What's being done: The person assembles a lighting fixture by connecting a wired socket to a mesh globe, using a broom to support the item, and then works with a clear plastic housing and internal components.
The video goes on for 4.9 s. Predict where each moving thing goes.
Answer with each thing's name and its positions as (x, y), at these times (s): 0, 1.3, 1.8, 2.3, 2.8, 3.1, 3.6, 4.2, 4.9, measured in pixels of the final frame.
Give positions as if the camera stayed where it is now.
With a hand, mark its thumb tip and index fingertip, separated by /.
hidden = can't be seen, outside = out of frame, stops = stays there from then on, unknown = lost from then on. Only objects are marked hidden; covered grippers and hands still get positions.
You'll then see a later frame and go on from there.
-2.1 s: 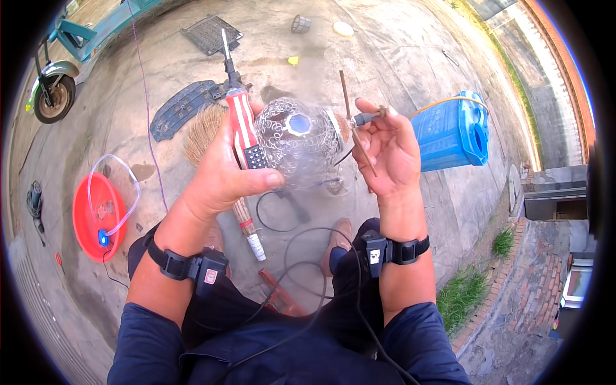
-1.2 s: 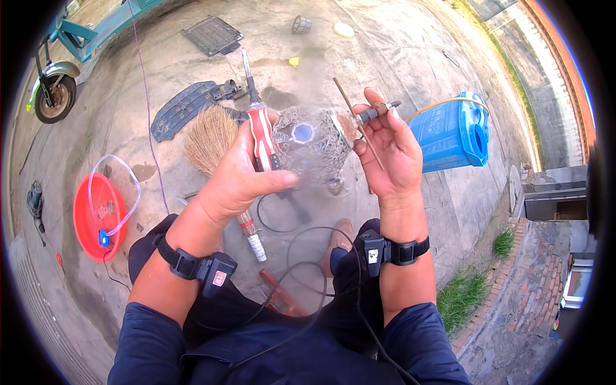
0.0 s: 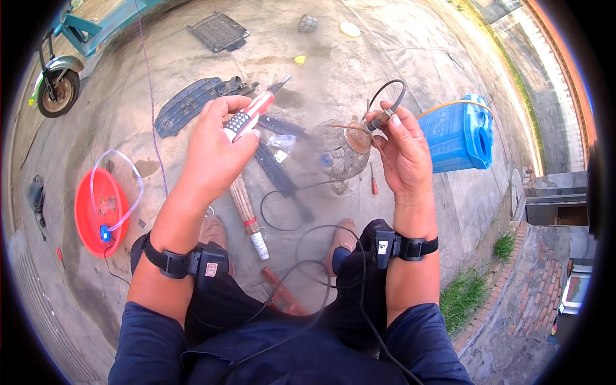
stars-and-stripes handled screwdriver: (253, 113) (270, 109) (276, 110) (279, 114) (276, 114) (279, 118) (279, 120) (274, 119) (273, 120)
wire mesh globe lamp with cord: (342, 150) (336, 163) (340, 165) (338, 168) (336, 174) (334, 178) (335, 181) (334, 184) (333, 186)
left hand: (251, 133)/(244, 101) (236, 97)/(235, 88) (242, 94)/(241, 102) (248, 100)/(244, 105) (251, 110)/(238, 94) (247, 114)/(241, 106) (246, 110)/(237, 99) (250, 123)/(233, 96) (248, 127)/(232, 98)
right hand: (394, 118)/(382, 104) (371, 120)/(361, 113) (371, 121)/(361, 115) (373, 122)/(364, 112) (369, 127)/(363, 113) (371, 127)/(364, 115) (368, 130)/(361, 118) (363, 134)/(355, 123) (361, 134)/(354, 124)

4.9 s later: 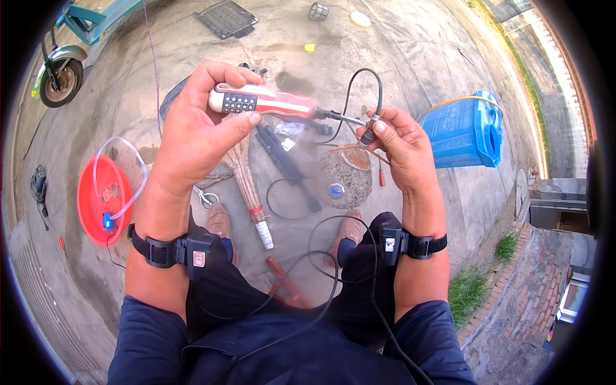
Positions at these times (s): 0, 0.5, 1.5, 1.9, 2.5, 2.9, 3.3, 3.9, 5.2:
stars-and-stripes handled screwdriver: (286, 106) (282, 108) (246, 115) hidden hidden hidden hidden hidden hidden
wire mesh globe lamp with cord: (345, 177) (342, 178) (344, 155) (335, 150) (331, 160) (327, 162) (328, 171) (341, 141) (321, 158)
left hand: (260, 113)/(243, 81) (253, 100)/(239, 82) (224, 80)/(220, 67) (319, 178)/(306, 122) (324, 193)/(314, 129) (319, 194)/(312, 130) (316, 202)/(312, 140) (298, 171)/(291, 135) (278, 143)/(269, 136)
right hand: (375, 125)/(367, 114) (374, 125)/(365, 114) (385, 124)/(375, 111) (399, 120)/(389, 105) (393, 117)/(386, 101) (395, 118)/(389, 98) (417, 110)/(413, 94) (394, 118)/(391, 94) (373, 133)/(366, 127)

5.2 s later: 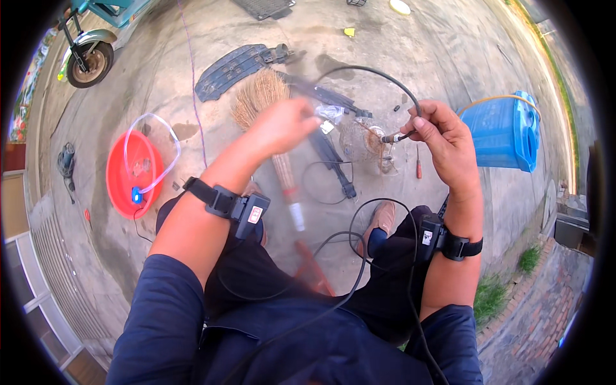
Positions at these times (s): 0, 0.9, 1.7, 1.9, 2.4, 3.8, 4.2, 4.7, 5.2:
wire mesh globe lamp with cord: (364, 142) (378, 138) (383, 146) (387, 107) (401, 93) (468, 106) (469, 104) (490, 109) (495, 138)
straw hand broom: (267, 111) (267, 111) (267, 111) (267, 111) (267, 111) (262, 151) (236, 105) outside outside
left hand: (319, 125)/(309, 117) (373, 179)/(352, 123) (395, 163)/(377, 123) (400, 105)/(391, 102) (403, 96)/(397, 75) (278, 158)/(271, 162) (256, 109)/(247, 105) outside outside
right hand: (417, 121)/(411, 115) (479, 115)/(470, 99) (444, 105)/(432, 98) (447, 103)/(434, 104) (441, 105)/(400, 107) (490, 108)/(473, 100) (499, 110)/(472, 94) (518, 126)/(494, 103) (519, 144)/(502, 127)

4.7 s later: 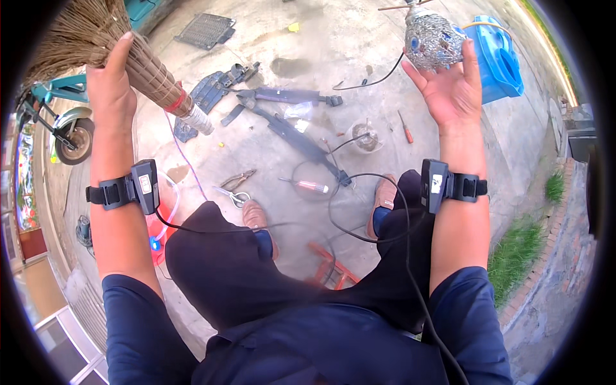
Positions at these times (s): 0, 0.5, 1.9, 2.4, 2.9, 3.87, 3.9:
wire mesh globe lamp with cord: (433, 41) (455, 69) stops
straw hand broom: (114, 46) outside (254, 85) (257, 80) (259, 82) (257, 99) (252, 90)
left hand: (134, 38)/(125, 29) outside (254, 107)/(241, 84) (265, 107)/(253, 85) (260, 109)/(249, 87) (257, 118)/(247, 100) (253, 114)/(242, 96)
right hand: (467, 44)/(437, 34) (481, 64)/(460, 56) (465, 67)/(455, 61) (474, 65)/(460, 60) (484, 70)/(453, 63) (481, 71)/(443, 58) (481, 71)/(443, 58)

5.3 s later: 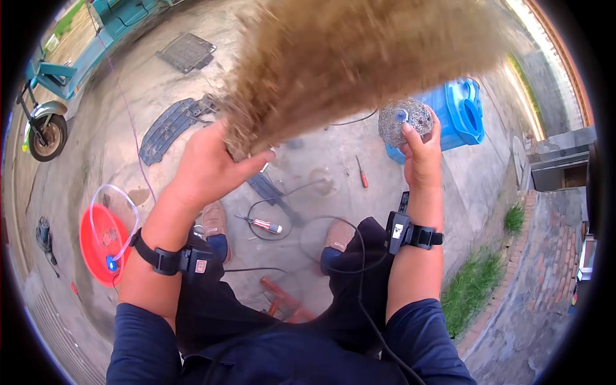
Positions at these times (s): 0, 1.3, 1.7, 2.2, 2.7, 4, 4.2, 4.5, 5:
wire mesh globe lamp with cord: (404, 122) (349, 118) (338, 120) (335, 121) (339, 120) (336, 120) (355, 112) (373, 111) (396, 111)
straw hand broom: (255, 120) (233, 89) (245, 90) (247, 91) (248, 87) (224, 83) (215, 79) (277, 113) (197, 114)
left hand: (258, 145)/(243, 110) (273, 100)/(254, 75) (278, 106)/(281, 86) (279, 102)/(279, 90) (275, 97)/(281, 86) (253, 95)/(255, 75) (243, 96)/(233, 74) (269, 136)/(266, 100) (191, 143)/(193, 113)
right hand: (410, 123)/(423, 107) (334, 145)/(382, 96) (324, 149)/(364, 101) (319, 156)/(365, 102) (320, 155)/(372, 98) (367, 126)/(331, 106) (366, 122)/(359, 100) (357, 126)/(381, 97) (382, 116)/(408, 108)

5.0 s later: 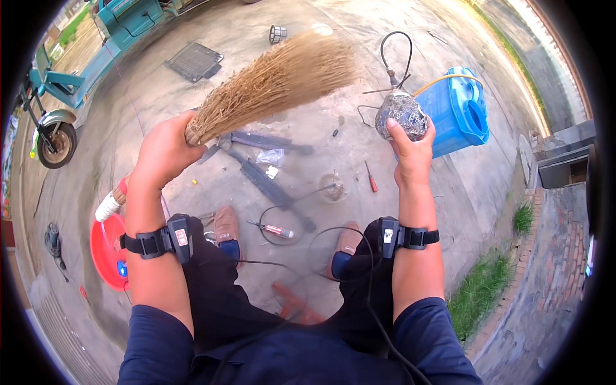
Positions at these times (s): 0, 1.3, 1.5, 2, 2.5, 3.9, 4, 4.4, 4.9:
wire mesh globe lamp with cord: (400, 116) (393, 118) (407, 113) (417, 113) (382, 104) (372, 102) (372, 102) (373, 102) (399, 122)
straw hand broom: (210, 123) (224, 119) (230, 142) (224, 116) (264, 118) (264, 116) (265, 116) (266, 115) (242, 99)
left hand: (205, 151)/(205, 122) (236, 149)/(234, 127) (218, 160)/(220, 140) (235, 141)/(231, 110) (286, 136)/(281, 116) (287, 133)/(282, 121) (287, 132)/(282, 121) (288, 132)/(282, 119) (269, 105)/(265, 95)
right hand: (386, 122)/(412, 112) (398, 121)/(402, 109) (429, 120)/(410, 104) (455, 124)/(405, 104) (426, 101)/(377, 92) (417, 99)/(361, 92) (417, 99)/(361, 92) (416, 101)/(360, 93) (445, 128)/(375, 91)

